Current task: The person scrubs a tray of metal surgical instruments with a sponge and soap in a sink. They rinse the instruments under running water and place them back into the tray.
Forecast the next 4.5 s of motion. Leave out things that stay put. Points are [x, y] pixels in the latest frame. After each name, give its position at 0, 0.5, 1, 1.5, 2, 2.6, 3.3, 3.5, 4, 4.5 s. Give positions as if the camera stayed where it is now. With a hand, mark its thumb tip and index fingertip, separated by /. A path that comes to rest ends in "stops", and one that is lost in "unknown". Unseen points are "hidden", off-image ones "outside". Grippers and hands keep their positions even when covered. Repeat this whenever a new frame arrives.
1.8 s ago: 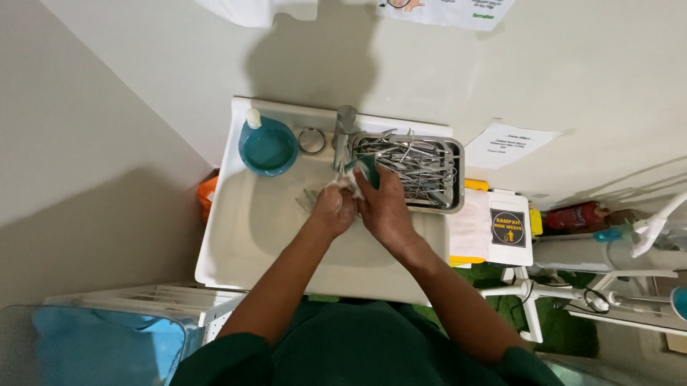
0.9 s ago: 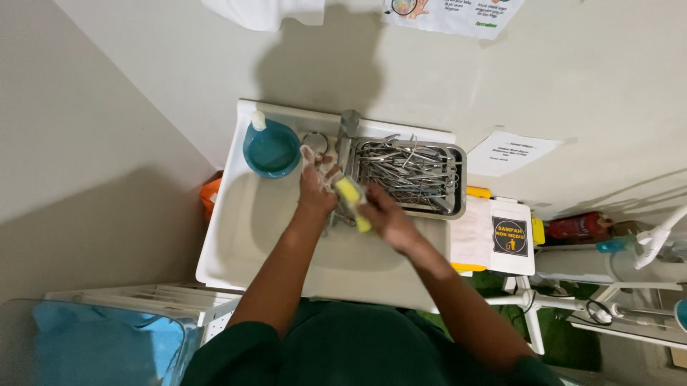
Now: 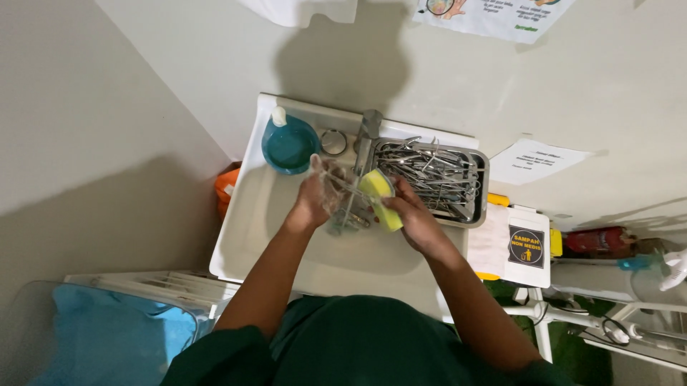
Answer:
yellow and green sponge: [381, 198] [384, 195] [372, 176] [368, 192] [341, 212] [344, 212] [380, 146] [370, 157] [345, 197] [385, 199]
ring-handled metal forceps: [341, 186] [349, 179] [347, 180] [341, 181] [298, 228] [330, 209] [353, 208] [353, 206] [333, 206] [331, 174]
left hand: [311, 154]/[329, 166] [352, 172]/[356, 166] [357, 182]/[362, 173] [336, 164]/[344, 164] [304, 208]/[304, 207] [331, 200]/[338, 197] [354, 212]/[358, 209] [345, 203]/[350, 204] [342, 201]/[339, 191] [321, 167]/[325, 163]
right hand: [384, 200]/[380, 180] [386, 196]/[383, 172] [372, 203]/[365, 183] [374, 214]/[363, 195] [345, 201]/[340, 204] [347, 207]/[349, 192] [374, 164]/[383, 128] [371, 173]/[368, 148] [344, 211]/[346, 184] [390, 196]/[382, 187]

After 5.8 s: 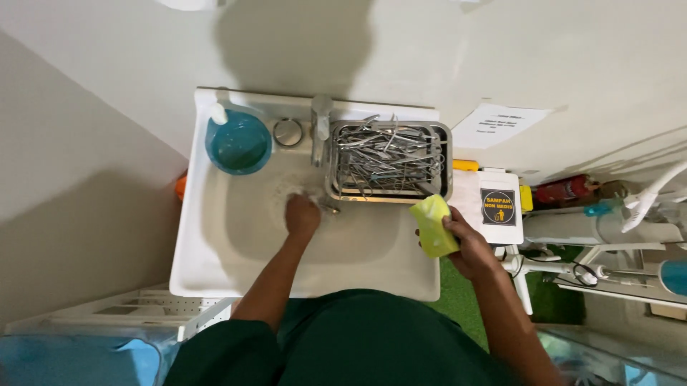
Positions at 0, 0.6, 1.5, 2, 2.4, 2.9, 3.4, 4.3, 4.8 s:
yellow and green sponge: [434, 225] [428, 224] [424, 217] [411, 201] [417, 122] [390, 159] [380, 149] [381, 162] [386, 155]
slim metal instrument: hidden hidden [356, 189] [365, 185] [379, 167] [362, 184] [359, 183] [357, 116] [344, 112]
left hand: [307, 201]/[300, 202] [333, 199]/[333, 195] [350, 187]/[355, 193] [368, 195]/[368, 202] [364, 187]/[369, 196] [342, 198]/[352, 200] [350, 200]/[354, 198] [356, 147]/[360, 144] [347, 133]/[359, 125]
right hand: [445, 219]/[437, 205] [440, 220]/[431, 206] [436, 211]/[427, 198] [416, 206]/[416, 183] [417, 146]/[422, 118] [395, 158]/[388, 144] [383, 170]/[372, 148] [386, 162]/[380, 131] [388, 189]/[375, 163]

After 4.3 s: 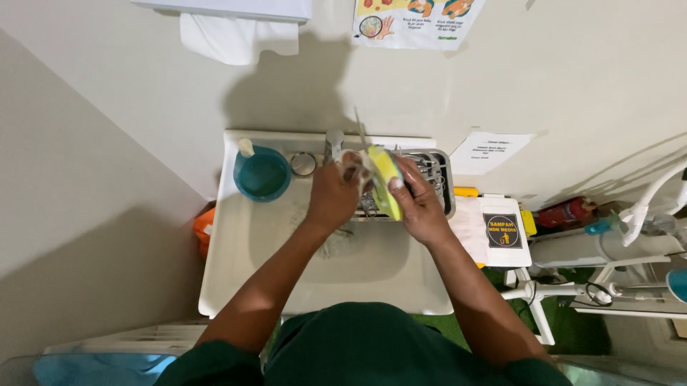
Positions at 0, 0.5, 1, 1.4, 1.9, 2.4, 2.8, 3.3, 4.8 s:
yellow and green sponge: [385, 182] [390, 175] [406, 186] [399, 191] [408, 188] [414, 136] [423, 131] [405, 149] [353, 207]
slim metal instrument: [363, 145] [352, 142] [349, 139] [354, 144] [358, 170] [378, 172] [380, 169] [381, 164] [322, 188]
left hand: [363, 171]/[367, 168] [355, 159]/[365, 152] [352, 157]/[364, 148] [356, 162]/[368, 156] [359, 169]/[370, 153] [365, 195]/[378, 189] [370, 200]/[379, 203] [369, 186]/[384, 174] [328, 201]/[335, 193]
right hand: [390, 181]/[384, 156] [393, 204]/[381, 182] [412, 196]/[401, 176] [408, 183]/[400, 169] [419, 180]/[408, 166] [411, 160]/[409, 131] [421, 153]/[422, 127] [416, 142]/[408, 123] [363, 228]/[351, 205]

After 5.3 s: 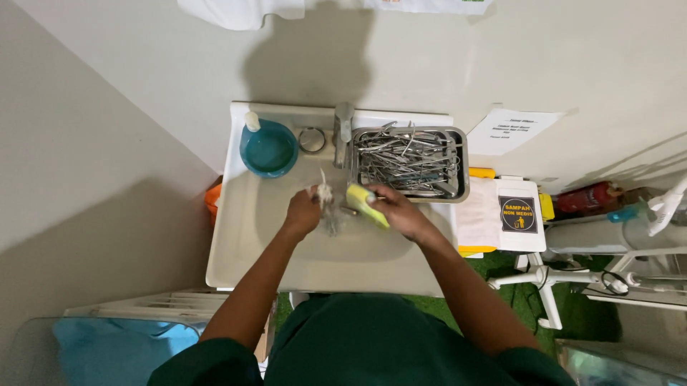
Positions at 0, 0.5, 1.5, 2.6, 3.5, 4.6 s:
yellow and green sponge: [367, 205] [398, 177] [431, 183] [423, 158] [437, 144] [424, 121]
thin metal forceps: hidden hidden hidden [391, 164] [389, 148] [389, 155]
left hand: [323, 195]/[331, 191] [311, 224]/[307, 221] [371, 195]/[366, 186] [385, 160]/[392, 176] [387, 152]/[399, 150] [389, 165]/[392, 141]
right hand: [369, 203]/[362, 191] [409, 170]/[405, 160] [446, 177]/[444, 170] [420, 174]/[427, 146] [439, 161]/[442, 128] [430, 154]/[417, 136]

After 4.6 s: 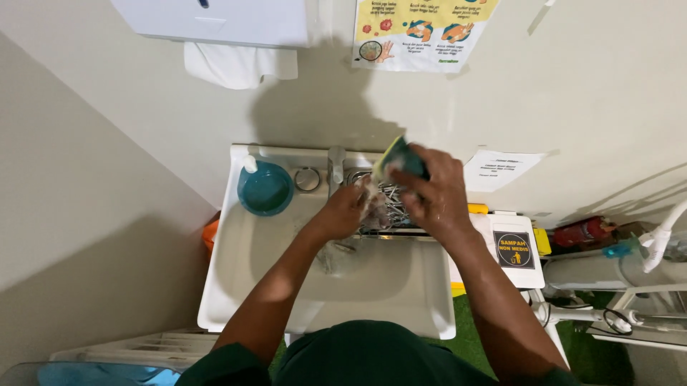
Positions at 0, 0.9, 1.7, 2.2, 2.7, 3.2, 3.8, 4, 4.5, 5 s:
yellow and green sponge: [398, 162] [365, 207] [362, 195] [371, 189] [363, 185] [402, 192] [429, 203] [436, 204] [459, 206] [458, 207]
thin metal forceps: [371, 191] [344, 182] [345, 175] [351, 192] [344, 210] [314, 248] hidden hidden hidden hidden
left hand: [372, 200]/[374, 178] [334, 159]/[349, 158] [340, 175]/[366, 169] [361, 217]/[362, 207] [344, 216]/[359, 205] [314, 256]/[313, 253] [325, 235]/[323, 236] [368, 232]/[360, 225] [370, 227]/[370, 225] [386, 221]/[387, 222]
right hand: [406, 191]/[392, 175] [372, 239]/[359, 223] [369, 222]/[351, 204] [381, 214]/[366, 194] [366, 211]/[354, 202] [401, 209]/[395, 189] [430, 218]/[427, 197] [437, 220]/[435, 198] [456, 218]/[461, 198] [456, 215]/[462, 193]

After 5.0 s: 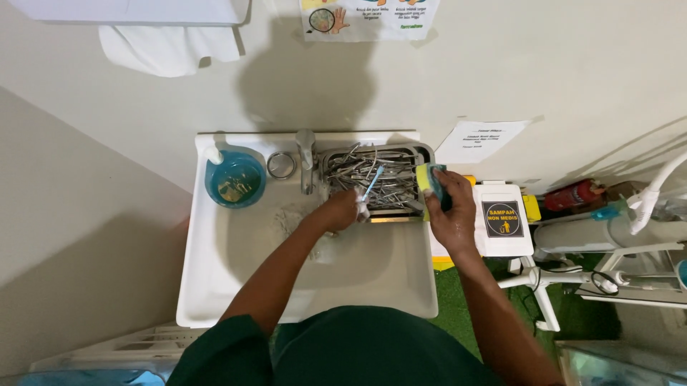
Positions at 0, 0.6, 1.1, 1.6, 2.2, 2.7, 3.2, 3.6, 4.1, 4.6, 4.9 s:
yellow and green sponge: [432, 187] [406, 179] [424, 126] [421, 141] [419, 161] [387, 159] [387, 135] [348, 151] [366, 181] [358, 202] [347, 211]
blue-handled dental instrument: [371, 186] [379, 163] [374, 171] [374, 183] [377, 176] [362, 173] [356, 162] [328, 150] [328, 161] [319, 166] [311, 174]
left hand: [363, 204]/[365, 205] [362, 191]/[380, 174] [359, 198]/[375, 186] [363, 203]/[376, 207] [351, 195]/[370, 192] [338, 195]/[348, 182] [338, 183]/[350, 172] [321, 143]/[333, 137] [303, 140]/[314, 132] [281, 139]/[291, 133] [276, 150]/[283, 144]
right hand: [430, 194]/[435, 171] [404, 196]/[406, 178] [422, 139]/[426, 115] [444, 132]/[430, 111] [436, 171]/[417, 152] [404, 176]/[377, 161] [401, 153]/[382, 133] [365, 187]/[342, 170] [380, 197]/[361, 180] [373, 200]/[360, 178] [366, 203]/[344, 183]

